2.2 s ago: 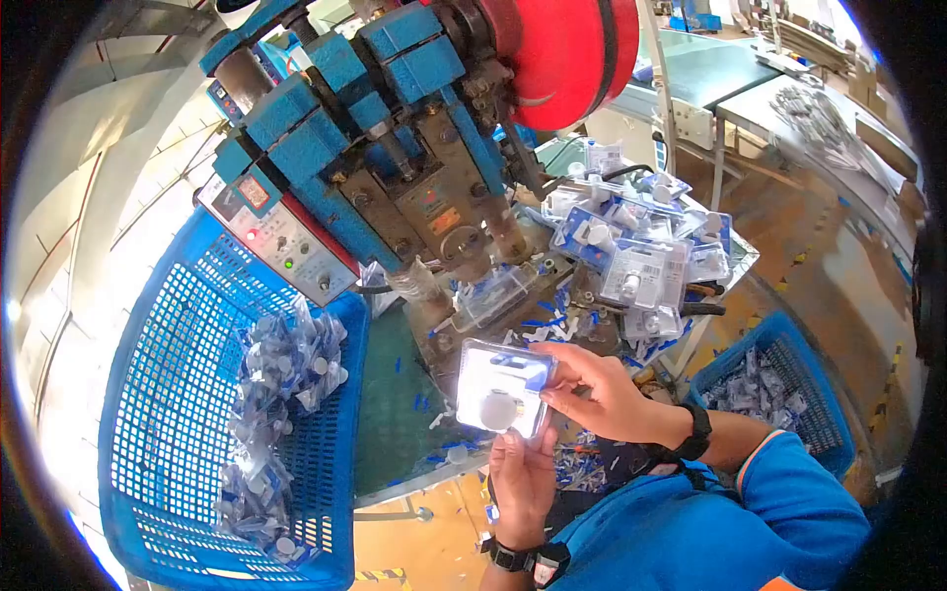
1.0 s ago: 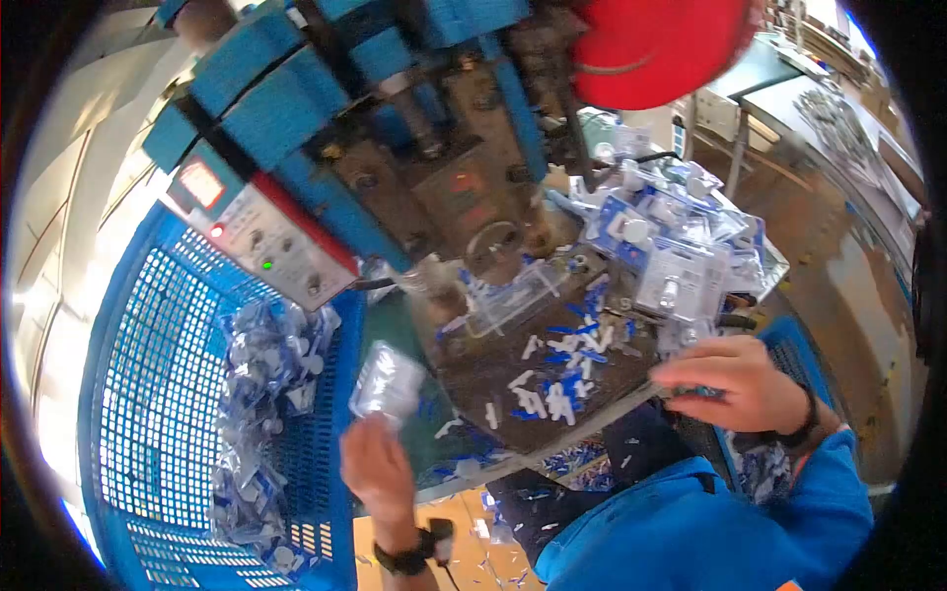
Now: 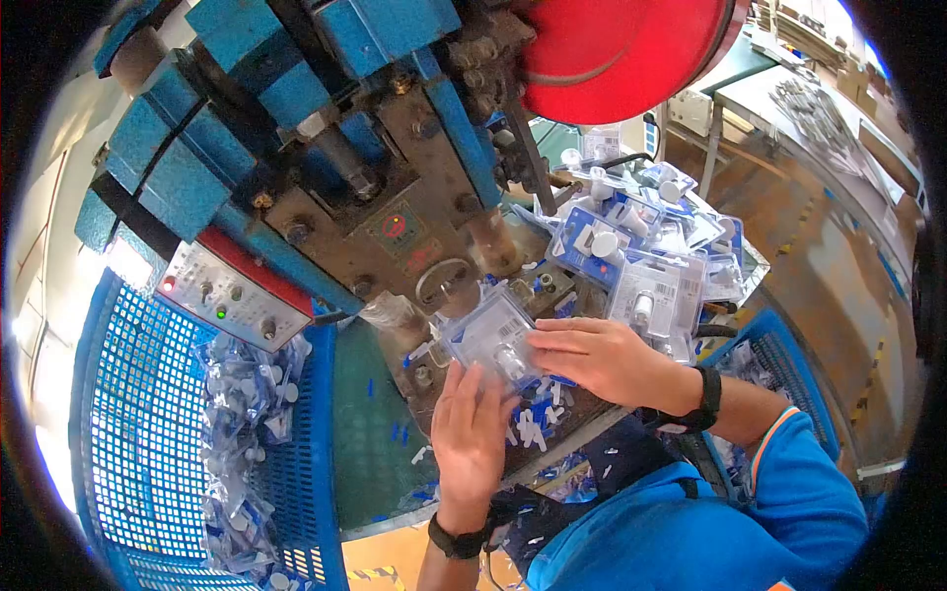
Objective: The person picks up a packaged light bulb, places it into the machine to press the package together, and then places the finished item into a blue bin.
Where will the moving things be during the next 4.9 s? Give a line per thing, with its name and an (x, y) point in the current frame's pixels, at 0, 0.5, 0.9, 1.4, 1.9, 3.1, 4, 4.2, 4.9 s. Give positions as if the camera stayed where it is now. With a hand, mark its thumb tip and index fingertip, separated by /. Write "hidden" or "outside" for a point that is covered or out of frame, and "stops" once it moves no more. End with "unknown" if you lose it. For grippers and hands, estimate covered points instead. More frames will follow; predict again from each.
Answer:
light bulb blister pack: (494, 341) (492, 340) (493, 340) (488, 335) (483, 334) (747, 386) hidden hidden hidden
light bulb blister pack: hidden hidden hidden hidden hidden hidden (286, 493) (408, 465) (513, 352)
left hand: (506, 403)/(495, 380) (503, 399)/(492, 377) (505, 399)/(492, 379) (501, 398)/(489, 380) (495, 395)/(492, 376) (514, 503)/(523, 489) (291, 507)/(282, 506) (379, 500)/(369, 490) (530, 420)/(505, 382)
right hand: (560, 375)/(537, 361) (555, 371)/(534, 357) (550, 371)/(535, 357) (554, 372)/(535, 357) (549, 370)/(531, 358) (772, 384)/(761, 350) (663, 416)/(658, 395) (628, 459)/(605, 424) (564, 391)/(543, 370)

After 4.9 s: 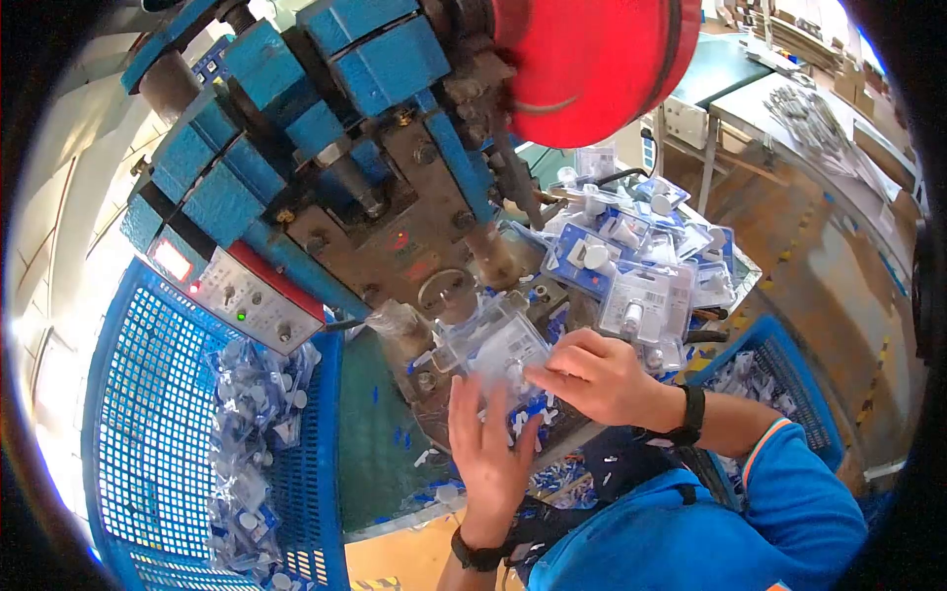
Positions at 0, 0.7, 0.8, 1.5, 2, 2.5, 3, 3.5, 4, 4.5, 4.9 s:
light bulb blister pack: (507, 355) (488, 346) (487, 345) (488, 344) (479, 336) (483, 350) (479, 433) (553, 436) hidden hidden hidden
light bulb blister pack: hidden hidden hidden hidden hidden hidden hidden hidden (253, 528) (259, 516) (513, 404)
left hand: (525, 420)/(499, 382) (498, 404)/(491, 380) (497, 403)/(491, 379) (499, 402)/(493, 378) (489, 394)/(484, 376) (495, 414)/(494, 395) (488, 479)/(491, 450) (573, 478)/(584, 460) (296, 523)/(279, 526) (252, 537)/(251, 538) (467, 402)/(473, 394)
right hand: (554, 390)/(533, 370) (538, 379)/(526, 362) (536, 379)/(525, 361) (537, 378)/(524, 359) (532, 365)/(515, 352) (539, 387)/(522, 374) (538, 436)/(523, 383) (608, 428)/(596, 397) (713, 354)/(702, 337) (639, 420)/(627, 402) (572, 424)/(552, 412)

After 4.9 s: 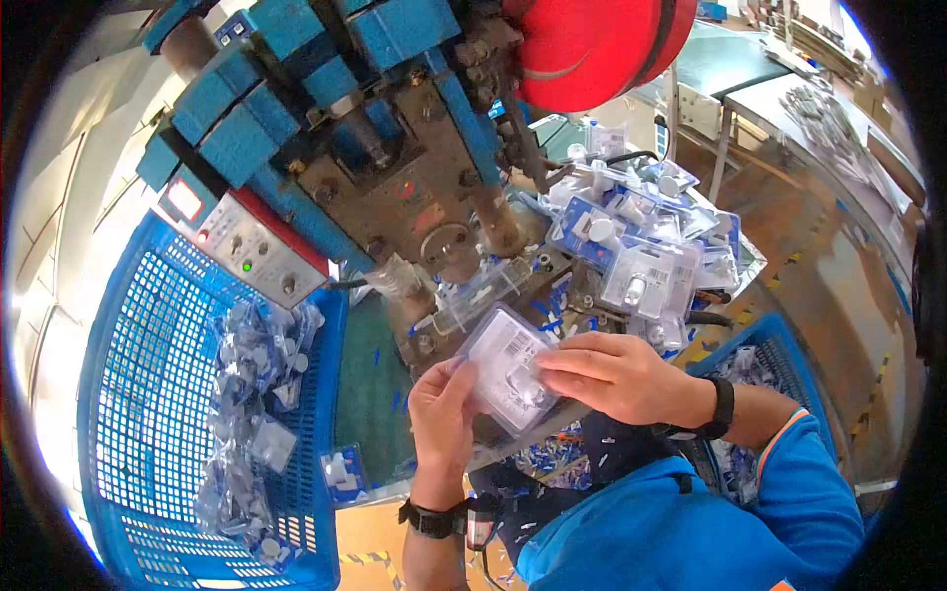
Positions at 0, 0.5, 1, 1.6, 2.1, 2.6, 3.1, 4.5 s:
light bulb blister pack: (511, 368) (493, 322) (493, 308) (490, 310) (490, 310) (491, 310) (488, 308) (518, 399)
left hand: (464, 364)/(472, 358) (495, 381)/(485, 355) (488, 366)/(483, 342) (491, 369)/(483, 344) (492, 368)/(484, 346) (492, 369)/(485, 347) (490, 367)/(486, 350) (511, 454)/(509, 441)
right hand: (568, 391)/(549, 377) (541, 355)/(529, 341) (535, 343)/(526, 329) (529, 342)/(521, 325) (530, 344)/(522, 327) (529, 344)/(521, 327) (533, 348)/(524, 331) (569, 411)/(562, 371)

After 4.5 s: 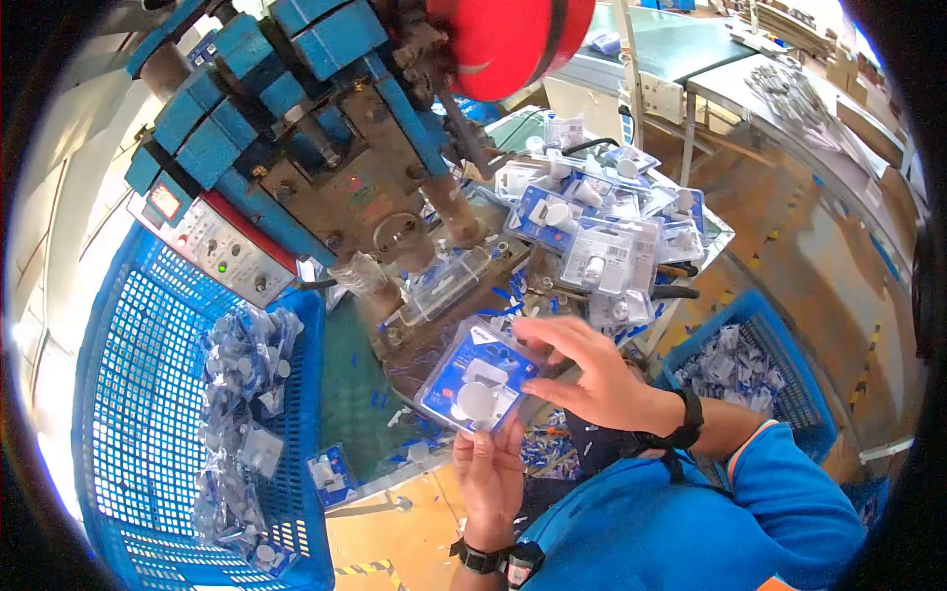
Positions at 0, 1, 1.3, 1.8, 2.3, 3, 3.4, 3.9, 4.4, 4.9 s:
light bulb blister pack: (479, 378) (509, 415) (579, 392) hidden hidden hidden hidden hidden hidden hidden
light bulb blister pack: (331, 474) (331, 474) (331, 474) (332, 471) (469, 404) (457, 303) (452, 300) stops
left hand: (480, 436)/(478, 424) (486, 455)/(487, 453) (518, 459)/(522, 438) (352, 502)/(342, 484) (431, 381)/(432, 361) (464, 363)/(458, 343) (456, 359)/(452, 337) (459, 360)/(451, 339) (455, 360)/(450, 338) (451, 354)/(448, 336)
right hand: (529, 386)/(517, 345) (540, 429)/(537, 422) (619, 404)/(625, 392) (622, 396)/(608, 363) (525, 409)/(495, 407) (504, 326)/(487, 306) (500, 327)/(483, 304) (497, 325)/(479, 300) (493, 321)/(477, 297) (498, 320)/(483, 308)

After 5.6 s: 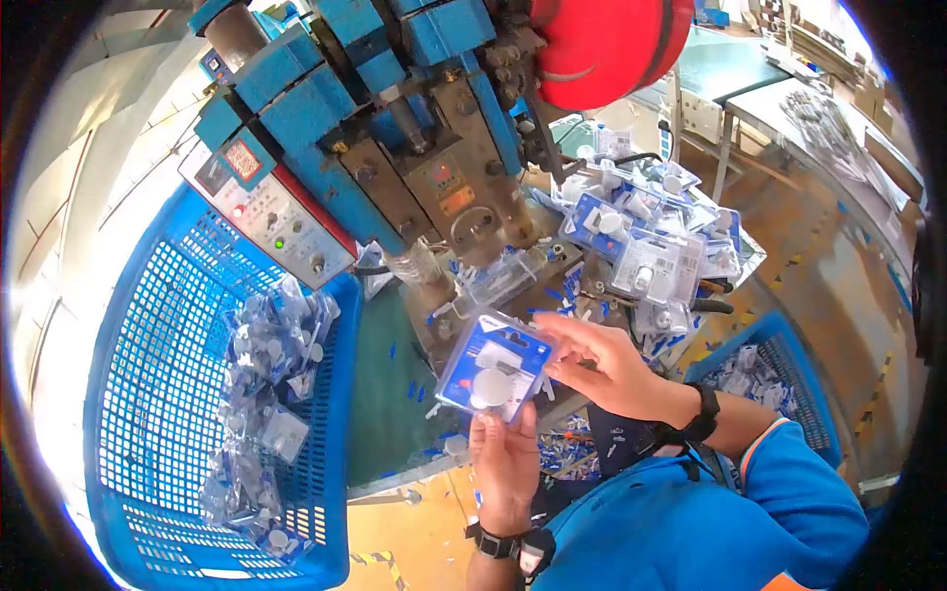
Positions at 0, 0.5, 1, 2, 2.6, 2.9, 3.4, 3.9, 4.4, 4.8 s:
light bulb blister pack: (494, 368) (656, 366) hidden hidden hidden hidden hidden hidden hidden hidden
light bulb blister pack: (283, 433) (283, 433) (283, 426) (575, 401) (547, 401) (382, 471) (375, 430) stops
long thin metal tool: (443, 390) (443, 390) (443, 390) (443, 390) (443, 390) (443, 390) (443, 390) (462, 408) (454, 415) (557, 417)
left hand: (487, 419)/(486, 396) (563, 450)/(568, 439) (313, 435)/(270, 416) (533, 441)/(540, 417) (504, 452)/(509, 440) (388, 499)/(388, 506) (377, 459)/(365, 448) (445, 421)/(433, 402) (430, 414)/(427, 406) (473, 447)/(475, 443)
right hand: (552, 368)/(539, 315) (698, 352)/(673, 327) (666, 347)/(656, 323) (621, 405)/(610, 392) (607, 442)/(603, 424) (544, 438)/(542, 429) (517, 466)/(521, 459) (696, 384)/(695, 377) (674, 350)/(664, 295) (606, 424)/(584, 402)

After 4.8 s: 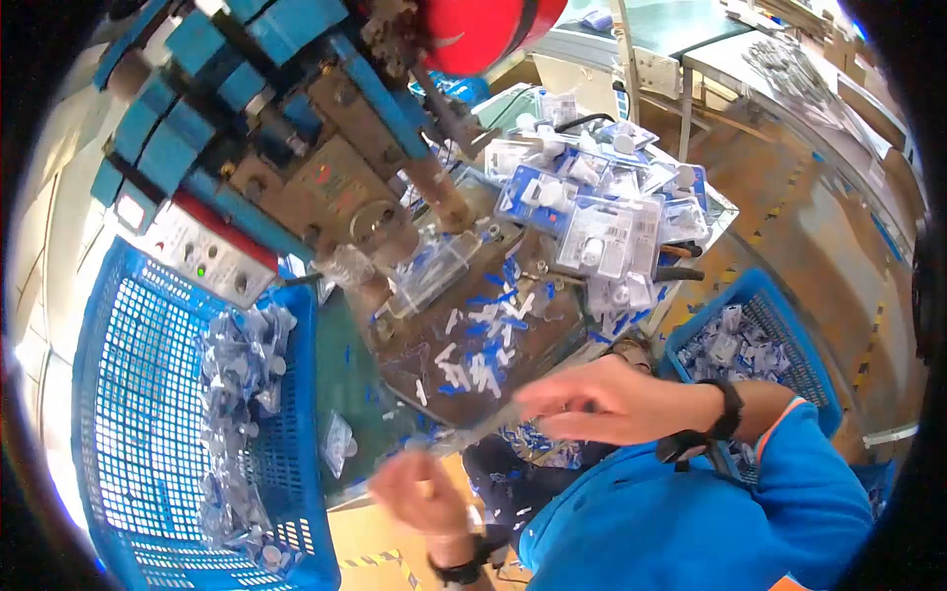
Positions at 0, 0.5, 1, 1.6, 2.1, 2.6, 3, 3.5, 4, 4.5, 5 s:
light bulb blister pack: (339, 443) (339, 443) (339, 443) (338, 438) (329, 458) (364, 419) (475, 332) (444, 299) (439, 288) stops
long thin metal tool: (476, 430) (485, 341) (387, 433) (385, 418) (361, 398) hidden hidden hidden hidden hidden hidden
left hand: (416, 455)/(416, 452) (471, 456)/(458, 438) (354, 484)/(342, 474) (354, 459)/(328, 445) (335, 482)/(335, 476) (378, 458)/(372, 441) (470, 385)/(469, 367) (451, 358)/(447, 338) (448, 345)/(435, 315) stops
right hand: (547, 429)/(524, 403) (519, 351)/(515, 337) (453, 435)/(465, 432) (453, 414)/(453, 401) (398, 442)/(396, 432) (491, 450)/(481, 436) (538, 373)/(514, 350) (504, 325)/(481, 310) (492, 310)/(473, 295) stops

